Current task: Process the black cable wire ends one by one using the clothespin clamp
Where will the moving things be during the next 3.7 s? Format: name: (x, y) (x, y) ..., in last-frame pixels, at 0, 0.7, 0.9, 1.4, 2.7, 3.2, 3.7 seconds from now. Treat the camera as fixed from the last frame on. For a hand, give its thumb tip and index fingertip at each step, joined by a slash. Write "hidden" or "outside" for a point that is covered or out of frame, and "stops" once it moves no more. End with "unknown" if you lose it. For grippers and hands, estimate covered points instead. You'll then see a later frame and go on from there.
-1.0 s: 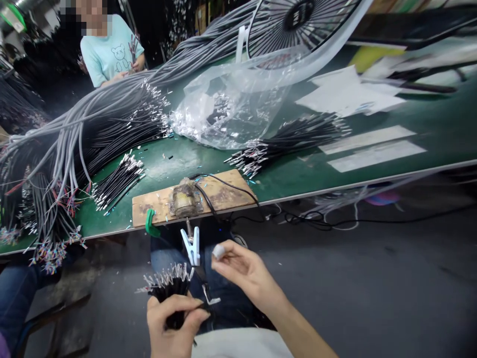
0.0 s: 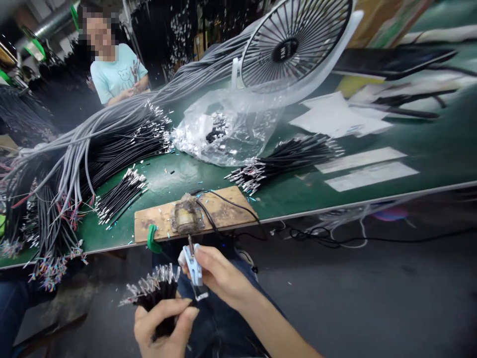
left hand: (190, 307)/(191, 307) (195, 310)/(197, 311) (190, 305)/(191, 294) (195, 317)/(209, 322) (207, 316)/(208, 327) (198, 311)/(200, 317) (193, 300)/(195, 304)
right hand: (193, 249)/(184, 262) (215, 251)/(204, 267) (213, 279)/(221, 295) (192, 306)/(194, 316) (202, 290)/(210, 311) (199, 287)/(200, 295) (188, 248)/(193, 263)

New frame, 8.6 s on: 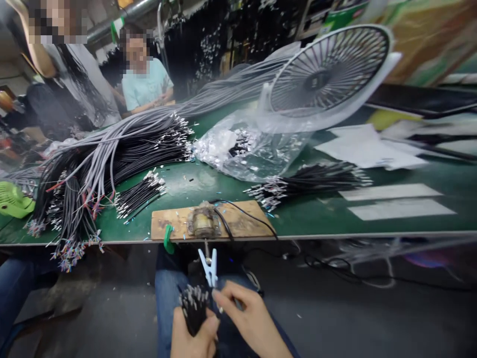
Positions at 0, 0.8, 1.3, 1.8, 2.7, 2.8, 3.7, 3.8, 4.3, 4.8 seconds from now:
right hand: (213, 288)/(228, 316) (215, 293)/(218, 307) (212, 290)/(220, 308) (212, 292)/(214, 307) (226, 299)/(227, 321) (221, 296)/(229, 318) (218, 254)/(208, 273) (220, 272)/(218, 291) (220, 294)/(222, 316) (217, 296)/(216, 312)

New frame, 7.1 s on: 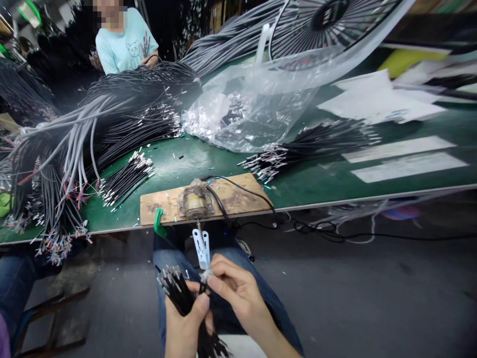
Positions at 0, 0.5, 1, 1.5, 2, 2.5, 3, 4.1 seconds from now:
left hand: (202, 292)/(203, 292) (195, 285)/(200, 298) (199, 292)/(202, 303) (207, 296)/(204, 305) (201, 286)/(199, 297) (196, 282)/(196, 294) (203, 290)/(194, 289) (203, 286)/(200, 284)
right hand: (207, 273)/(212, 293) (207, 277)/(207, 293) (210, 275)/(211, 289) (217, 283)/(215, 296) (208, 270)/(211, 286) (207, 272)/(207, 284) (205, 239)/(213, 258) (212, 268)/(212, 279)

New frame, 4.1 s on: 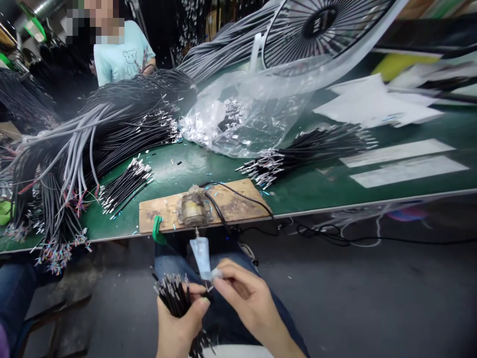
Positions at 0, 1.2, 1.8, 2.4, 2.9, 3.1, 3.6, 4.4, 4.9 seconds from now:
left hand: (204, 296)/(201, 294) (216, 312)/(203, 309) (207, 303)/(207, 308) (204, 302)/(200, 309) (206, 304)/(200, 307) (209, 307)/(197, 304) (206, 301)/(201, 304) (207, 302)/(202, 306) (205, 283)/(199, 286)
right hand: (212, 278)/(212, 289) (206, 283)/(220, 309) (211, 283)/(214, 299) (208, 285)/(215, 300) (214, 279)/(212, 286) (212, 287)/(212, 296) (218, 283)/(210, 287) (211, 255)/(217, 276) (203, 239)/(192, 256)

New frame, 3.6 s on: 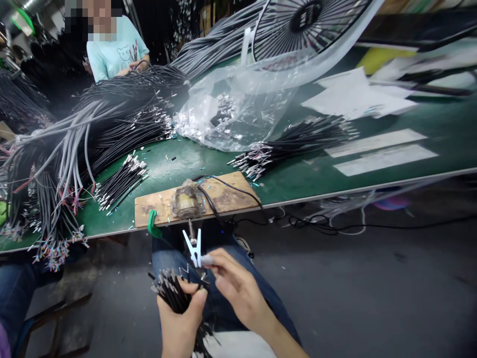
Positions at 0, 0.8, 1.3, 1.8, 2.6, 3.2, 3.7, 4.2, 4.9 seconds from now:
left hand: (200, 289)/(195, 293) (200, 289)/(195, 293) (198, 272)/(193, 275) (195, 282)/(198, 280) (196, 288)/(195, 292) (198, 289)/(196, 295) (199, 285)/(201, 296) (197, 284)/(193, 290) (197, 279)/(195, 284)
right hand: (210, 270)/(203, 276) (203, 245)/(210, 265) (195, 230)/(186, 247) (204, 255)/(206, 266) (201, 271)/(202, 289) (199, 273)/(204, 283) (205, 274)/(206, 285) (198, 233)/(200, 254) (210, 237)/(203, 252)

